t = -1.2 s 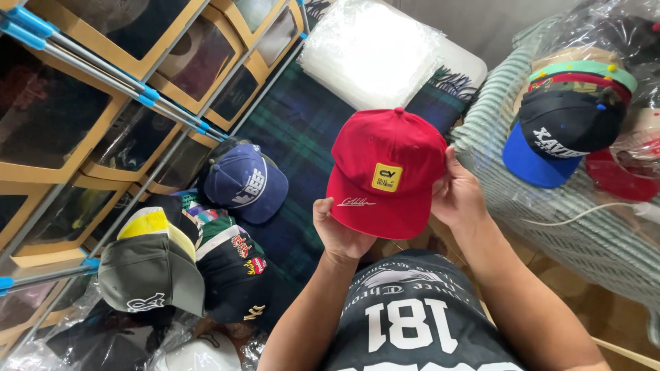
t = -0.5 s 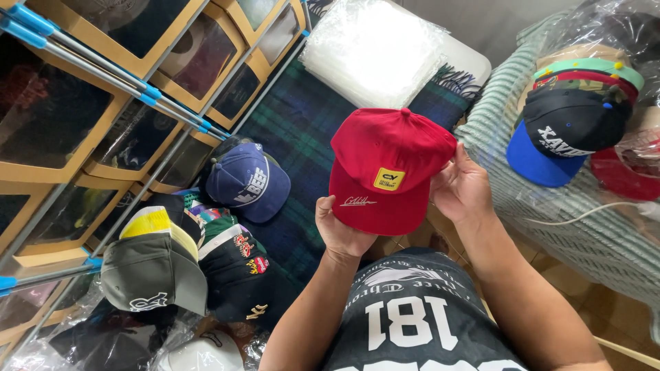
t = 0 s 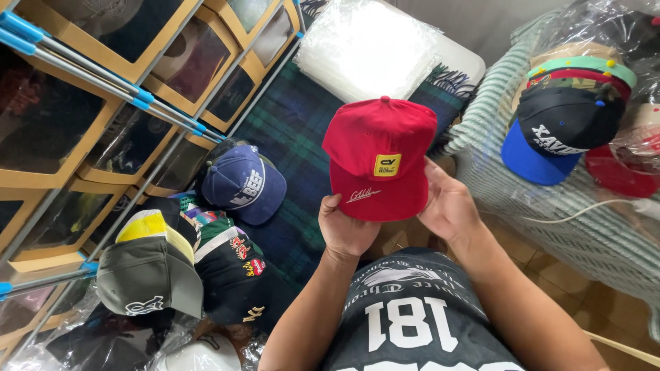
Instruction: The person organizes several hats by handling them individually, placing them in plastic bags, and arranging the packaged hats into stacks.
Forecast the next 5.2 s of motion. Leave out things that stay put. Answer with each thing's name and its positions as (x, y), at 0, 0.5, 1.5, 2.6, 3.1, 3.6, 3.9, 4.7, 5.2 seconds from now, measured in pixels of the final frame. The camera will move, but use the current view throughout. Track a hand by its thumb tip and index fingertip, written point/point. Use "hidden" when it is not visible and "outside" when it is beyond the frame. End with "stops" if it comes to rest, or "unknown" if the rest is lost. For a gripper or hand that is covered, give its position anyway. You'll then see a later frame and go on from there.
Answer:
red cap with yellow patch: (379, 158) (395, 161) (260, 193) (272, 196) stops
left hand: (335, 192)/(357, 174) (370, 204)/(369, 178) (301, 213)/(282, 197) (333, 260)/(310, 245) (328, 279)/(314, 271) outside outside outside outside
right hand: (427, 164)/(416, 154) (418, 182)/(419, 165) (397, 208)/(391, 203) (372, 209)/(341, 184) (360, 199)/(348, 178) (268, 313)/(270, 287) outside outside outside

